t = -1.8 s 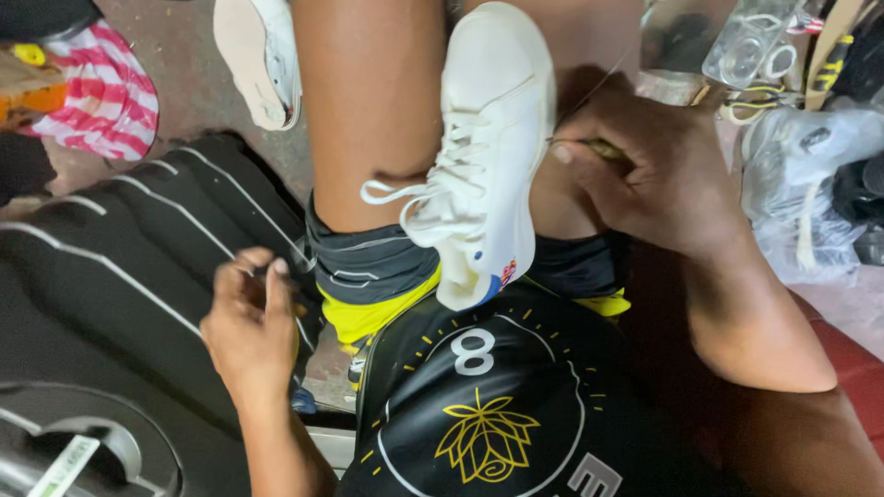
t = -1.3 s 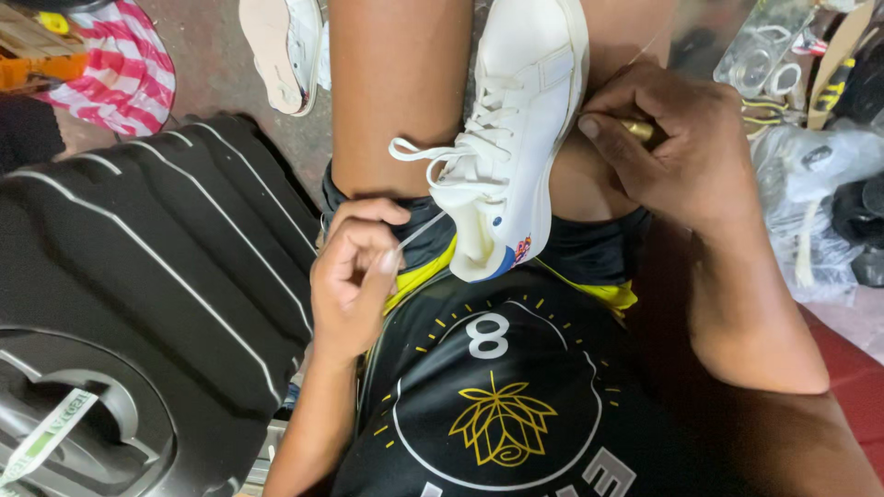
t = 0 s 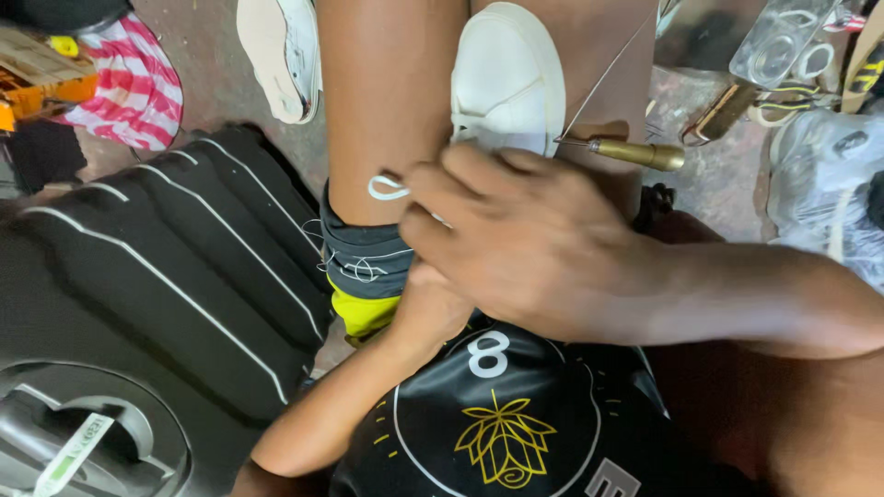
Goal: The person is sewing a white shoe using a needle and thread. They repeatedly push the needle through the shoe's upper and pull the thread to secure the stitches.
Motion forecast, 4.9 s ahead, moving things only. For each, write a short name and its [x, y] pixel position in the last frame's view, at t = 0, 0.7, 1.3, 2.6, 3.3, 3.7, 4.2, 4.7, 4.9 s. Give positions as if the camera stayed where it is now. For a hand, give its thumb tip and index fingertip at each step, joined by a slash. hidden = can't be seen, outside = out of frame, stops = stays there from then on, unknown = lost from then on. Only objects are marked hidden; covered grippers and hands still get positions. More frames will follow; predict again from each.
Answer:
white sneaker with blue heel: [504, 117] [490, 140] [468, 143] [482, 145] [485, 140] [505, 141] [542, 93] [547, 115] [557, 137]
wooden-handled sewing awl: [624, 150] [601, 128] [580, 108] [595, 116] hidden hidden hidden hidden hidden
white sewing thread: [594, 90] [577, 95] [601, 60] [630, 56] [601, 75] [576, 134] [620, 133] [608, 119] [607, 122]
left hand: [483, 251]/[495, 226] [474, 209]/[481, 199] [458, 193]/[465, 158] [472, 206]/[467, 163] [457, 206]/[465, 173] [402, 226]/[386, 198] [607, 152]/[587, 135] [596, 128]/[574, 129] [594, 145]/[585, 110]
right hand: [440, 270]/[447, 209] [528, 156]/[554, 93] [608, 118]/[598, 107] [603, 137]/[603, 115] [586, 128]/[670, 113] [624, 148]/[712, 143] [619, 151]/[706, 149] [629, 138]/[696, 126] [620, 139]/[692, 136]

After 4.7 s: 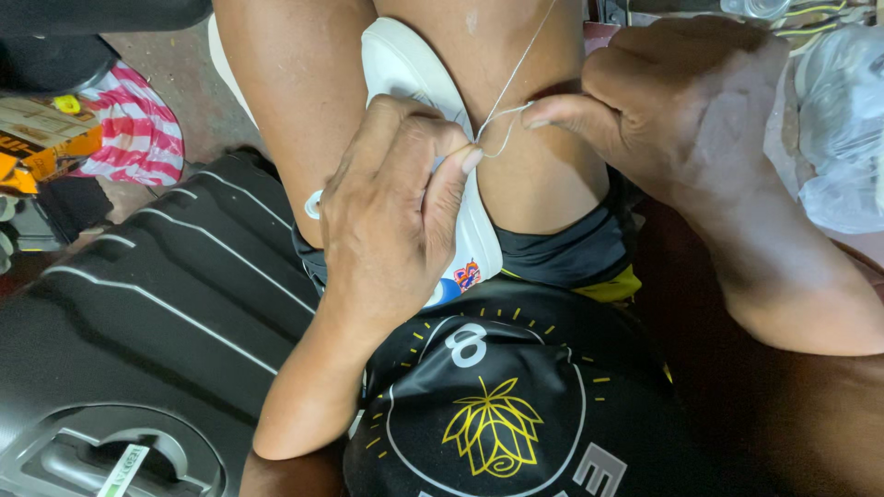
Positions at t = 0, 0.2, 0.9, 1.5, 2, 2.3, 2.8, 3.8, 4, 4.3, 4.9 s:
white sneaker with blue heel: [435, 138] [441, 164] [444, 180] [450, 156] [434, 168] [428, 164] [408, 178] [408, 174] [406, 173] [425, 162] [427, 151]
wooden-handled sewing awl: hidden hidden [528, 120] [466, 172] [524, 150] [563, 136] [516, 114] [504, 116] [506, 111] [510, 133] [522, 129]
white sewing thread: [497, 131] [493, 136] [486, 137] [453, 186] [467, 191] [498, 147] [466, 140] [466, 132] [465, 127] [476, 135] [495, 138]
left hand: [480, 146]/[456, 152] [476, 166]/[451, 136] [421, 140]/[414, 131] [512, 205]/[432, 83] [507, 211]/[387, 62] [392, 233]/[338, 155] [374, 266]/[356, 265] [309, 303]/[292, 297] [389, 268]/[375, 238] [420, 224]/[421, 216] [413, 223]/[404, 236]
right hand: [550, 134]/[625, 104] [541, 136]/[624, 116] [504, 176]/[513, 120] [477, 186]/[485, 159] [545, 176]/[539, 134] [557, 139]/[539, 85] [459, 165]/[486, 62] [442, 166]/[463, 70] [439, 159]/[462, 61] [441, 163]/[462, 58] [496, 160]/[524, 131]

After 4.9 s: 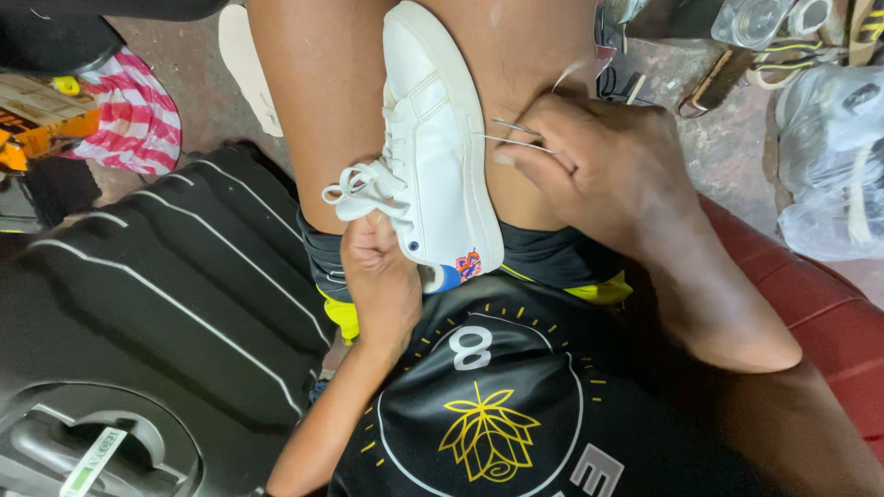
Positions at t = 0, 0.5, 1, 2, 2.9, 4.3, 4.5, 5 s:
wooden-handled sewing awl: [532, 134] [480, 115] [496, 63] [503, 126] [482, 101] [569, 107] [566, 109] [546, 112]
white sewing thread: [508, 139] [505, 30] outside [576, 48] [576, 48] [340, 265] [348, 274] [339, 249]
left hand: [414, 223]/[406, 234] [419, 216]/[420, 222] [412, 222]/[415, 237] [410, 217]/[418, 177] [442, 220]/[449, 185] [357, 277]/[351, 275] [311, 293]/[327, 286] [394, 255]/[414, 257]
right hand: [504, 162]/[534, 136] [430, 112]/[459, 134] [438, 40]/[463, 81] [543, 151]/[521, 112] [546, 122]/[500, 95] [528, 110]/[535, 104] [523, 107]/[528, 104] [507, 118]/[513, 110]

